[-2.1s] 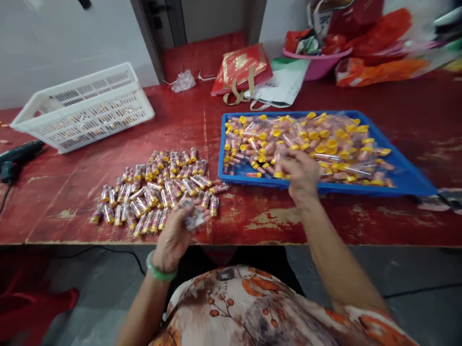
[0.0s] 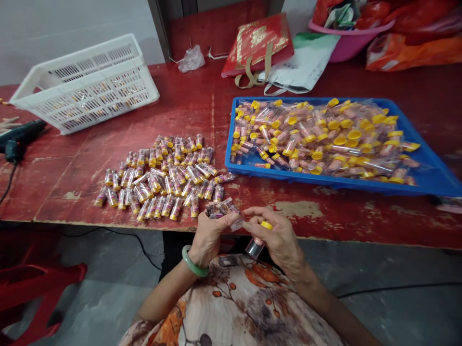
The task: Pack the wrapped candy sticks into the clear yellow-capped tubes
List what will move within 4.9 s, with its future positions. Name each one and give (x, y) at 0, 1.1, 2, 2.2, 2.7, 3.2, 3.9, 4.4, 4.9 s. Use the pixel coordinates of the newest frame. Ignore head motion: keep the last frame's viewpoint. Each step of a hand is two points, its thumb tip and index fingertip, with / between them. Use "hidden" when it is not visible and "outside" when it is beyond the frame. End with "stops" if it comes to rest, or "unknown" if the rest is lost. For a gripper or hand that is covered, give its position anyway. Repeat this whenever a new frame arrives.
bunch of printed plastic sleeves: (222, 211) (224, 214) (222, 207) (231, 207) (231, 213) (228, 209) (232, 212) (228, 215) (229, 215)
clear yellow-capped candy tube: (258, 239) (269, 234) (256, 226) (256, 227) (261, 236) (257, 231) (258, 236) (276, 229) (265, 232)
left hand: (240, 213)/(234, 210) (232, 203)/(230, 207) (238, 206)/(231, 204) (246, 210)/(237, 210) (244, 214)/(237, 211) (241, 213)/(234, 208) (247, 216)/(243, 215) (242, 213)/(238, 216) (243, 214)/(238, 216)
right hand: (245, 223)/(245, 217) (269, 240)/(269, 228) (249, 236)/(250, 226) (255, 240)/(253, 232) (255, 240)/(254, 239) (252, 238)/(249, 233) (248, 222)/(246, 225) (277, 232)/(276, 226) (260, 240)/(262, 232)

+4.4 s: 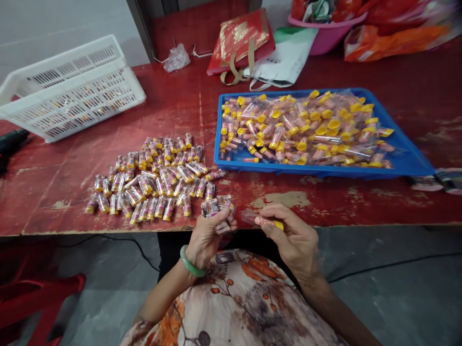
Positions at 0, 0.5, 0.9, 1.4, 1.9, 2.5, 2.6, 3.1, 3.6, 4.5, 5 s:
bunch of printed plastic sleeves: (218, 211) (218, 211) (216, 209) (217, 207) (217, 209) (218, 214) (223, 212) (232, 216) (227, 210) (226, 214) (222, 210)
clear yellow-capped candy tube: (263, 221) (253, 225) (245, 227) (245, 226) (249, 228) (246, 233) (246, 235) (258, 238) (266, 228) (261, 227) (257, 226)
left hand: (230, 208)/(228, 211) (231, 209)/(227, 211) (231, 212)/(227, 208) (231, 211)/(228, 209) (229, 209)/(228, 210) (234, 210)/(232, 210) (237, 211)/(233, 209) (249, 217)/(242, 213) (239, 208)/(236, 212) stops
right hand: (264, 224)/(263, 218) (249, 233)/(249, 225) (241, 235)/(242, 230) (242, 229)/(246, 223) (251, 217)/(249, 221) (238, 226)/(236, 224) (238, 227)/(238, 230) (250, 225)/(250, 231) (268, 227)/(263, 224) (265, 236)/(269, 226) (259, 237)/(262, 230)

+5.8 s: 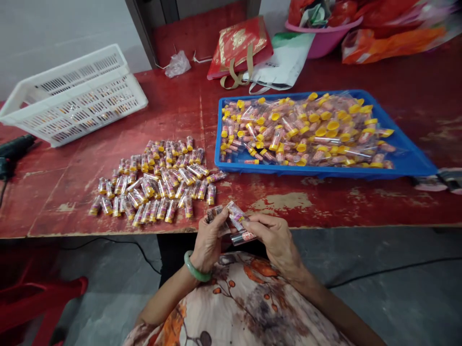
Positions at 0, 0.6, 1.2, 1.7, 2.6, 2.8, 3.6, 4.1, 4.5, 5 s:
bunch of printed plastic sleeves: (222, 216) (223, 213) (213, 213) (215, 216) (214, 217) (214, 216) (214, 219) stops
clear yellow-capped candy tube: (245, 236) (243, 232) (252, 228) (246, 229) (250, 228) (251, 236) (242, 226) (246, 228) (249, 231) (249, 227)
left hand: (229, 209)/(229, 212) (227, 206)/(229, 210) (222, 208)/(220, 207) (224, 208)/(221, 208) (222, 207)/(220, 209) (222, 207)/(220, 209) (226, 210)/(226, 213) (223, 207)/(222, 212) (222, 208)/(222, 213) (227, 211)/(227, 217)
right hand: (244, 222)/(243, 228) (243, 220)/(241, 224) (257, 230)/(254, 224) (247, 235)/(247, 225) (250, 238)/(249, 231) (250, 244)/(248, 237) (244, 239)/(248, 232) (248, 241)/(247, 239) (251, 241)/(250, 241) (254, 233)/(250, 228)

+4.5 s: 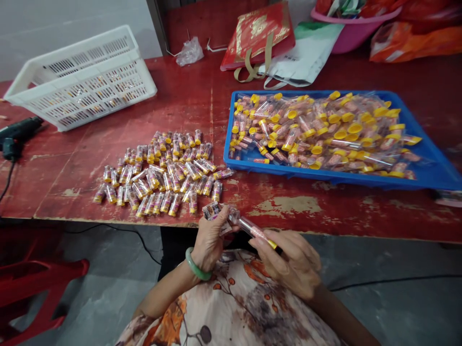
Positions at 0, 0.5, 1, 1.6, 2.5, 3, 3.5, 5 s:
bunch of printed plastic sleeves: (219, 215) (221, 217) (219, 214) (227, 220) (220, 222) (98, 219) (92, 207) (203, 210)
clear yellow-capped candy tube: (256, 232) (257, 228) (248, 224) (244, 217) (237, 217) (104, 211) (98, 194) (97, 195)
left hand: (229, 206)/(228, 211) (234, 209)/(233, 216) (238, 213)/(236, 218) (250, 229)/(246, 220) (242, 230)/(241, 226) (112, 216)/(109, 224) (99, 200)/(103, 208) (214, 204)/(211, 200)
right hand: (257, 242)/(257, 242) (261, 234)/(259, 229) (249, 238)/(250, 233) (242, 230)/(250, 220) (248, 232)/(240, 227) (264, 193)/(261, 192) (256, 142)/(256, 142) unknown

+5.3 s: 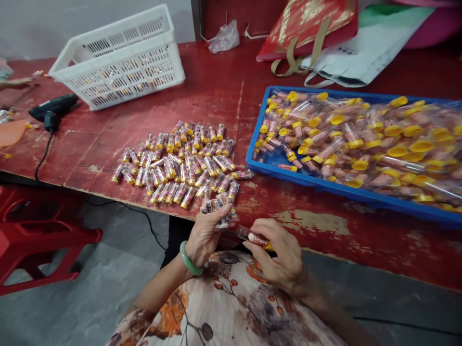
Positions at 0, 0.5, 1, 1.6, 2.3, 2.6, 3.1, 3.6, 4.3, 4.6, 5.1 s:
bunch of printed plastic sleeves: (217, 209) (219, 213) (218, 211) (224, 222) (173, 220) (128, 200) (114, 197) (173, 200) (212, 197) (215, 195) (224, 207)
clear yellow-capped candy tube: (256, 238) (248, 235) (238, 225) (239, 222) (177, 214) (135, 195) (143, 187) stops
clear yellow-capped candy tube: hidden hidden hidden hidden hidden hidden hidden hidden (257, 186) (256, 214) (251, 227)
left hand: (230, 204)/(230, 204) (234, 210)/(231, 206) (231, 209)/(230, 207) (245, 228)/(244, 226) (184, 216)/(187, 217) (143, 198)/(137, 208) (120, 189)/(123, 195) (184, 195)/(184, 194) (226, 198)/(222, 195) (228, 197)/(222, 192) (237, 207)/(234, 203)
right hand: (253, 241)/(250, 232) (244, 238)/(242, 230) (241, 242)/(240, 223) (250, 234)/(245, 229) (224, 237)/(219, 235) (271, 182)/(270, 181) (261, 145)/(262, 140) unknown

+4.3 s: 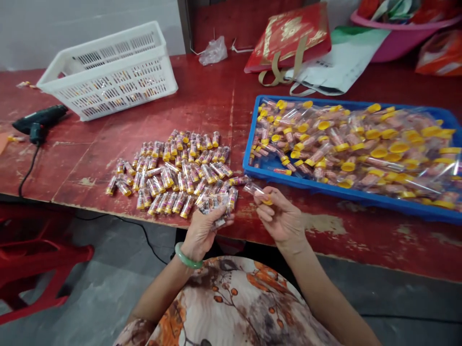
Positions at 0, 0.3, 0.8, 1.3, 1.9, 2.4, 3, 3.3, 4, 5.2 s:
bunch of printed plastic sleeves: (213, 206) (217, 204) (226, 216) (223, 215) (229, 223) (227, 223) (227, 222) (229, 226) (229, 224) (242, 224)
clear yellow-capped candy tube: (258, 193) (259, 221) (255, 235) (269, 236) (264, 242) (262, 236) (258, 238) (261, 238) (262, 241) (273, 247)
left hand: (228, 207)/(223, 203) (230, 205)/(223, 200) (239, 215)/(235, 210) (236, 208)/(230, 204) (238, 212)/(235, 214) (236, 209)/(233, 214) (239, 213)/(234, 215) (240, 218)/(236, 221) (239, 217)/(236, 217) (258, 221)/(255, 223)
right hand: (273, 192)/(265, 195) (267, 215)/(260, 213) (243, 221)/(245, 226) (273, 240)/(270, 232) (263, 247)/(269, 242) (263, 245)/(266, 241) (258, 248)/(256, 245) (265, 238)/(263, 236) (262, 252)/(261, 247) (273, 272)/(270, 257)

